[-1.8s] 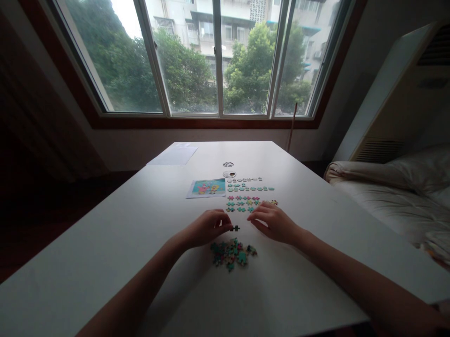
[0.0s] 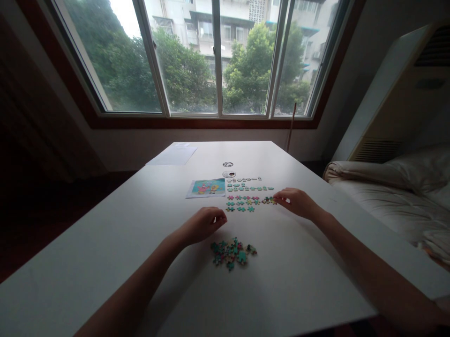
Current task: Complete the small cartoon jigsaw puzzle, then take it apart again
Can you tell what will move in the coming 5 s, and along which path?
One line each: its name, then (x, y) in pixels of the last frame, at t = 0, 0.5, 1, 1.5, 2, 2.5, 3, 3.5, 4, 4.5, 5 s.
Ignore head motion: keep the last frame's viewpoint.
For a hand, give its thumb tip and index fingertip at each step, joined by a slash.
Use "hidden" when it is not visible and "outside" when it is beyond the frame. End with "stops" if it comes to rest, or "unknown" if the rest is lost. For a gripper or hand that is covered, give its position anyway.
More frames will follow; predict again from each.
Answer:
dark green multicolored puzzle piece: (270, 198) (282, 202) stops
left hand: (225, 221)/(226, 225) (225, 222)/(226, 226) (224, 222)/(225, 226) (222, 221)/(224, 226) (219, 222)/(220, 225) (216, 223)/(218, 225) (216, 222)/(218, 225) (221, 217)/(228, 209) (218, 211)/(225, 203) (216, 215)/(227, 210) (215, 214)/(225, 204)
right hand: (276, 200)/(274, 202) (289, 200)/(286, 200) (284, 202)/(282, 202) (285, 202)/(283, 201) (240, 202)/(240, 203) (232, 203)/(232, 202) (232, 204)/(232, 203) (232, 201)/(233, 199) (230, 209)/(231, 207) (239, 209)/(237, 209) (253, 209)/(251, 209)

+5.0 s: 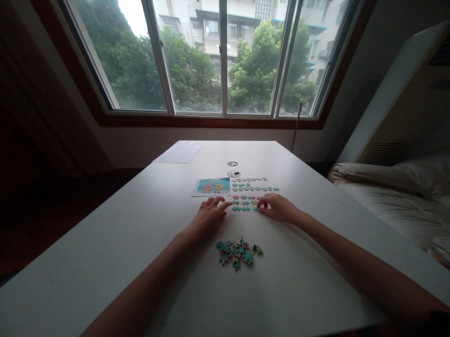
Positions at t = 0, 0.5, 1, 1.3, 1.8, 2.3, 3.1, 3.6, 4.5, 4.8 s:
turquoise puzzle piece: hidden hidden hidden (241, 240) (253, 227) (259, 219) (271, 206) (269, 207) (268, 211) (268, 210)
left hand: (223, 213)/(233, 204) (240, 237)/(245, 233) (241, 244)/(242, 241) (242, 241)/(240, 238) (252, 225)/(251, 223) (247, 224)/(248, 216) (227, 217)/(232, 220) (228, 218)/(232, 220) (235, 222)/(237, 225) (244, 245)/(247, 240)
right hand: (261, 210)/(259, 209) (261, 226)/(258, 226) (259, 238)/(255, 239) (260, 241)/(256, 241) (257, 232)/(254, 233) (263, 223)/(261, 222) (276, 210)/(274, 208) (275, 211)/(274, 210) (273, 216)/(267, 215) (272, 217)/(266, 216)

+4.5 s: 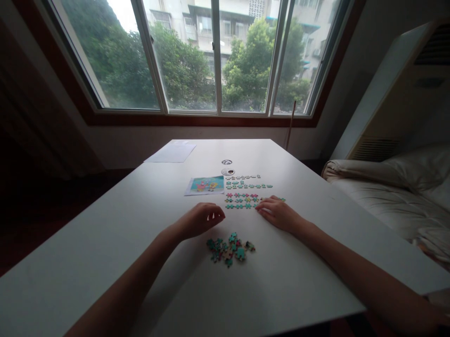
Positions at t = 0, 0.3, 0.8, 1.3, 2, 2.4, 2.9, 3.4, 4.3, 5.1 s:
turquoise puzzle piece: hidden (232, 236) (236, 225) (242, 225) (255, 204) (261, 197) (260, 198) (265, 203) stops
teal green puzzle piece: hidden hidden hidden hidden (210, 242) (211, 243) (219, 240) (222, 241) (226, 216) (243, 224)
left hand: (222, 218)/(225, 221) (231, 240)/(234, 235) (230, 224)/(234, 228) (239, 226)/(238, 226) (228, 220)/(228, 220) (206, 247)/(208, 241) (216, 248)/(220, 239) (219, 247)/(223, 241) (225, 222)/(222, 221) (243, 229)/(241, 226)
right hand: (262, 212)/(256, 211) (260, 212)/(255, 211) (249, 228)/(245, 229) (248, 228)/(246, 229) (260, 208)/(259, 209) (269, 201)/(268, 200) (268, 202)/(267, 201) (272, 204)/(272, 206) (268, 205)/(268, 208) (250, 225)/(248, 224)

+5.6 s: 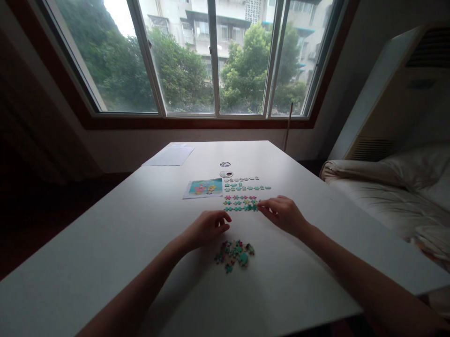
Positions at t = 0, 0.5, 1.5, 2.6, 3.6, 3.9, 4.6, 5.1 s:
teal green puzzle piece: (254, 206) (264, 193) (273, 207) stops
green and pink patterned puzzle piece: hidden hidden hidden (228, 247) (240, 228) (242, 229) (243, 231) (260, 199)
left hand: (228, 226)/(231, 225) (223, 227)/(225, 230) (222, 228)/(226, 230) (228, 260)/(233, 247) (240, 232)/(236, 231) (243, 232)/(238, 231) (243, 232)/(240, 232) (228, 242)/(230, 234)
right hand: (262, 209)/(259, 208) (272, 197)/(270, 196) (277, 208)/(276, 208) (269, 207)/(267, 209) (249, 234)/(246, 231) (248, 233)/(248, 232) (249, 236)/(248, 235) (268, 202)/(266, 201)

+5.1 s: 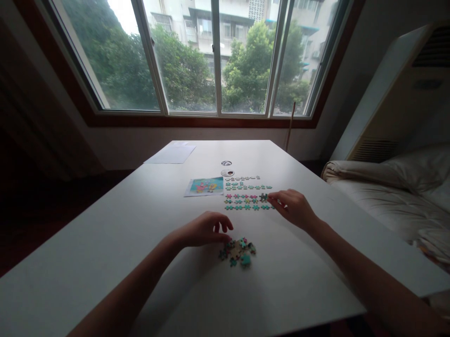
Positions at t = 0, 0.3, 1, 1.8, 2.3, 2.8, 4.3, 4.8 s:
green and pink patterned puzzle piece: (264, 198) (266, 195) (284, 205) stops
dark pink multicolored puzzle piece: hidden hidden hidden (229, 238) (239, 218) (242, 221) (264, 196) (262, 195)
left hand: (230, 240)/(232, 233) (228, 251)/(234, 242) (227, 248)/(231, 240) (228, 241)/(225, 239) (237, 220)/(233, 220) (240, 223)/(235, 224) (225, 244)/(232, 242) (226, 245)/(230, 242)
right hand: (271, 201)/(269, 200) (272, 200)/(271, 198) (290, 207)/(290, 209) (283, 204)/(281, 204) (250, 223)/(249, 221) (248, 225)/(248, 223) (269, 198)/(270, 198) (265, 195)/(266, 195)

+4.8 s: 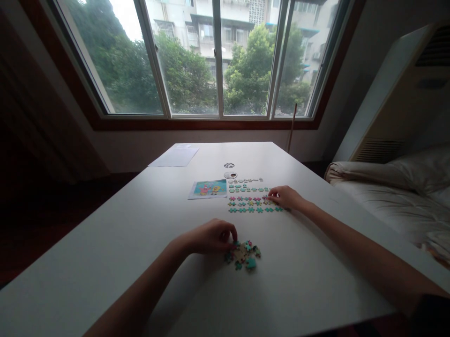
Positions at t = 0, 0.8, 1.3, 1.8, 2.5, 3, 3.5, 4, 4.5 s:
pink and green puzzle piece: hidden (236, 243) (246, 224) (248, 222) (271, 199) (276, 195) (275, 199) stops
left hand: (233, 248)/(236, 245) (233, 242)/(237, 243) (242, 223)/(243, 225) (243, 223)/(247, 222) (232, 230)/(238, 233) (233, 229)/(239, 232) (233, 230)/(238, 233) (233, 230)/(238, 234) (237, 237)/(242, 239)
right hand: (269, 197)/(270, 198) (263, 214)/(264, 217) (253, 232)/(250, 234) (252, 227)/(250, 230) (277, 204)/(274, 200) (280, 198)/(279, 198) (281, 197)/(278, 198) (279, 200)/(274, 201) (277, 204)/(272, 205)

